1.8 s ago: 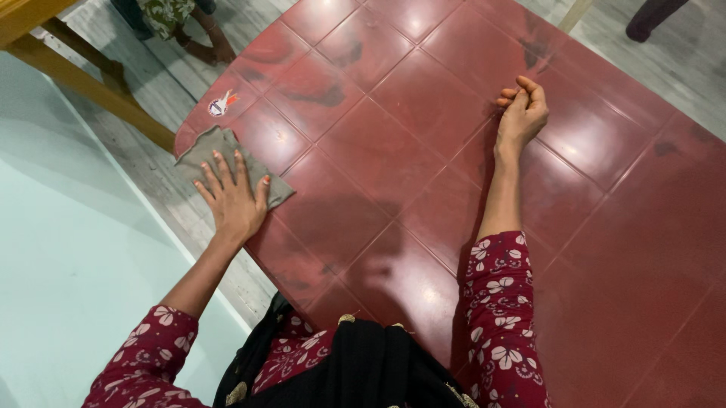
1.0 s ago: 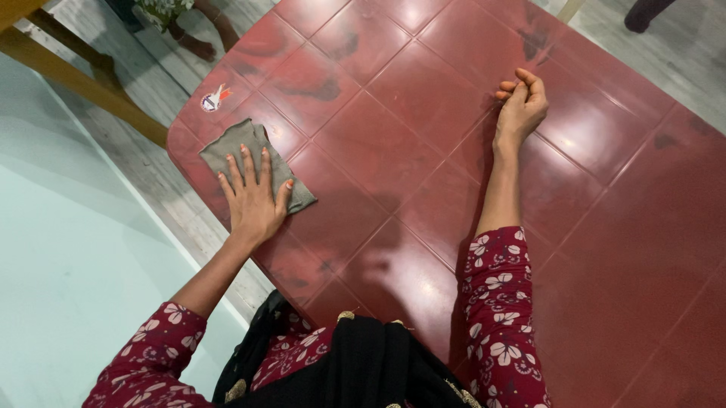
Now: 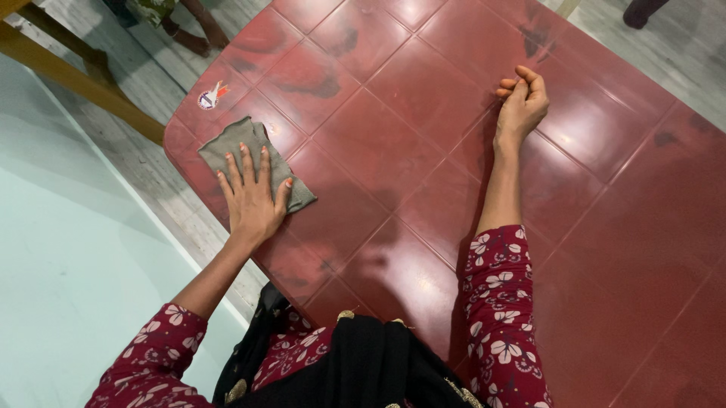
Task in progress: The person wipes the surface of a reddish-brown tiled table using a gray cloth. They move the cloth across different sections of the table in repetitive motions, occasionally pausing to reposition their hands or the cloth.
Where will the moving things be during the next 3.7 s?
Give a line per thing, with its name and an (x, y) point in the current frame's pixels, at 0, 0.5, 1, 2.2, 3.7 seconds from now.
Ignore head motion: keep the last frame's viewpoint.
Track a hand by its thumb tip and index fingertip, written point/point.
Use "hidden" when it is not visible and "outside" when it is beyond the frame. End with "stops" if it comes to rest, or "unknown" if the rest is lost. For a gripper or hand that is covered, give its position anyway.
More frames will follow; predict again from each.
gray cloth: (255, 167) (256, 166) (257, 166) (256, 168) (269, 182)
right hand: (524, 82)/(517, 69) (525, 82)/(517, 70) (527, 84)/(519, 72) (527, 88)/(518, 76) (482, 124)/(509, 107)

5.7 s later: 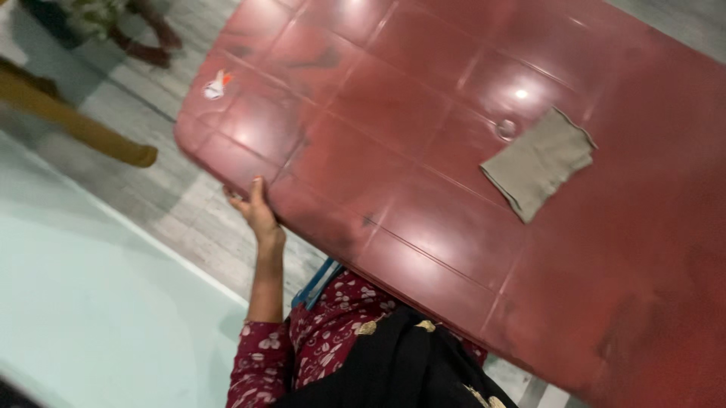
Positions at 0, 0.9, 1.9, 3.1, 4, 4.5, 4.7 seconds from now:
gray cloth: (538, 162) (538, 162) (538, 162) (436, 159) (597, 138) outside (687, 337)
reddish-brown plastic table: (505, 131) (502, 120) (504, 111) (516, 127) stops
left hand: (255, 183)/(230, 181) (252, 178)/(257, 171) (262, 177)/(251, 170) (423, 118)/(417, 91) (429, 114)/(424, 81) (426, 120)/(423, 91) (427, 118)/(423, 89)
right hand: outside outside outside (426, 136)/(452, 107) (577, 127)/(600, 106) outside (678, 306)/(721, 305)

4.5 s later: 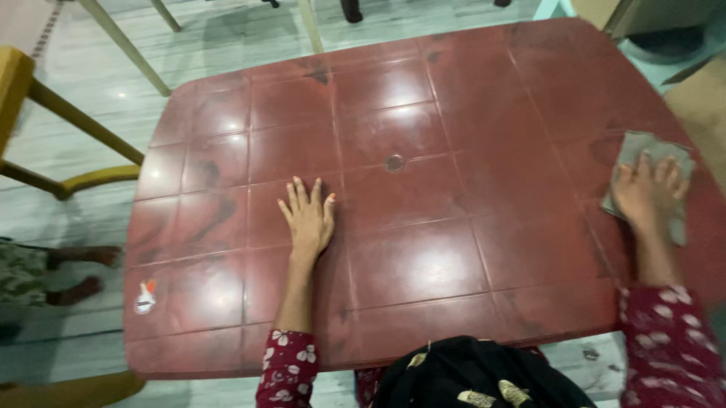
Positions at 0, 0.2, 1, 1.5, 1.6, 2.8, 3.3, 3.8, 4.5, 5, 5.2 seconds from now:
gray cloth: (649, 185) (642, 226) (444, 238) (471, 170) (474, 169) (443, 182) (443, 189) (400, 255) (417, 128) (596, 124) (646, 139)
left hand: (332, 199)/(317, 181) (332, 198)/(316, 178) (338, 204)/(322, 184) (342, 207)/(325, 186) (345, 208)/(328, 186) (246, 199)/(261, 162) (205, 216)/(266, 157) (314, 185)/(292, 166) (315, 196)/(298, 181) unknown
right hand: (629, 167)/(650, 150) (614, 208)/(639, 187) (420, 246)/(417, 210) (446, 168)/(453, 142) (448, 170)/(453, 144) (420, 186)/(421, 159) (418, 192)/(418, 165) (380, 275)/(363, 248) (394, 129)/(392, 108) (573, 110)/(588, 93) (621, 123)/(641, 107)

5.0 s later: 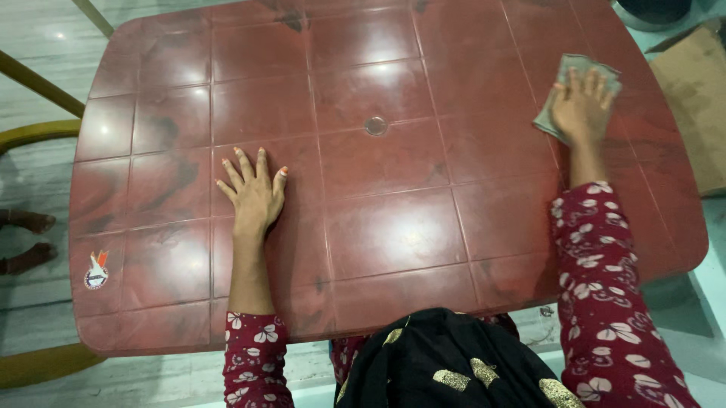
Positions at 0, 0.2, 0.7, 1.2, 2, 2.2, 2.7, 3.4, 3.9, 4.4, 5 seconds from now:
gray cloth: (576, 100) (622, 118) (661, 178) (582, 249) (455, 129) (442, 91) (414, 42) (214, 109) (203, 221) (469, 32) (649, 142)
right hand: (558, 84)/(574, 65) (604, 101)/(624, 84) (651, 153)/(682, 144) (551, 235)/(577, 209) (425, 130)/(436, 98) (414, 88)/(427, 61) (387, 34)/(401, 13) (201, 110)/(196, 86) (215, 165)/(199, 149) (444, 24)/(456, 1) (649, 104)/(661, 113)

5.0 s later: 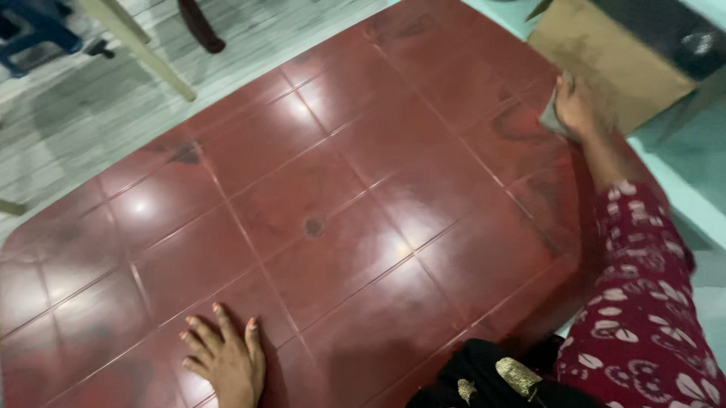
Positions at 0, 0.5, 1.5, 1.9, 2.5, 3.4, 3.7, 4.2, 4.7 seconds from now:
gray cloth: (576, 111) (614, 204) (349, 168) (278, 188) (345, 349) (233, 228) (273, 149) (412, 70) (538, 79)
left hand: (253, 322)/(215, 305) (248, 317)/(209, 300) (252, 324)/(212, 307) (265, 325)/(222, 311) (257, 318)/(224, 302) (257, 320)/(230, 300) (259, 323)/(233, 301) (255, 322)/(230, 300) (251, 322)/(227, 300)
right hand: (560, 79)/(574, 79) (585, 198)/(605, 170) (325, 183)/(314, 154) (253, 204)/(240, 180) (349, 393)/(315, 387) (208, 248)/(184, 236) (241, 154)/(231, 137) (385, 63)/(385, 44) (517, 63)/(523, 44)

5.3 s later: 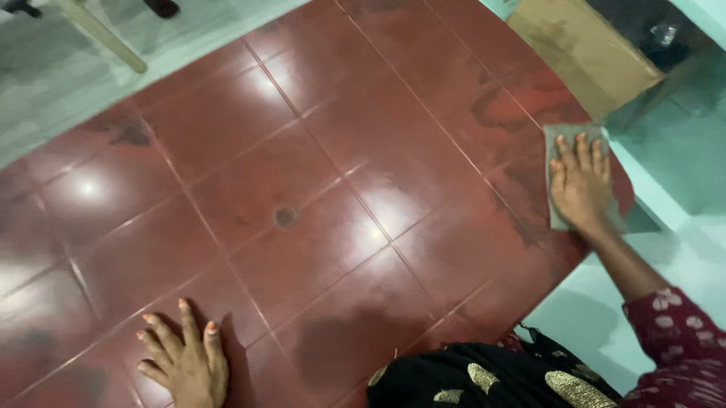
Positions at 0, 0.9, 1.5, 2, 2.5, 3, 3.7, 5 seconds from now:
gray cloth: (581, 179) (450, 166) (352, 107) (377, 180) (451, 309) (360, 336) (299, 203) outside
left hand: (213, 326)/(182, 303) (218, 331)/(189, 308) (229, 335)/(193, 314) (229, 338)/(193, 317) (230, 331)/(195, 310) (218, 340)/(194, 319) (239, 274)/(221, 255) (10, 402)/outside
right hand: (554, 164)/(561, 136) (420, 171)/(410, 143) (321, 111)/(312, 83) (343, 197)/(334, 160) (420, 337)/(400, 302) (352, 378)/(312, 375) (271, 197)/(262, 159) (284, 117)/(273, 116)

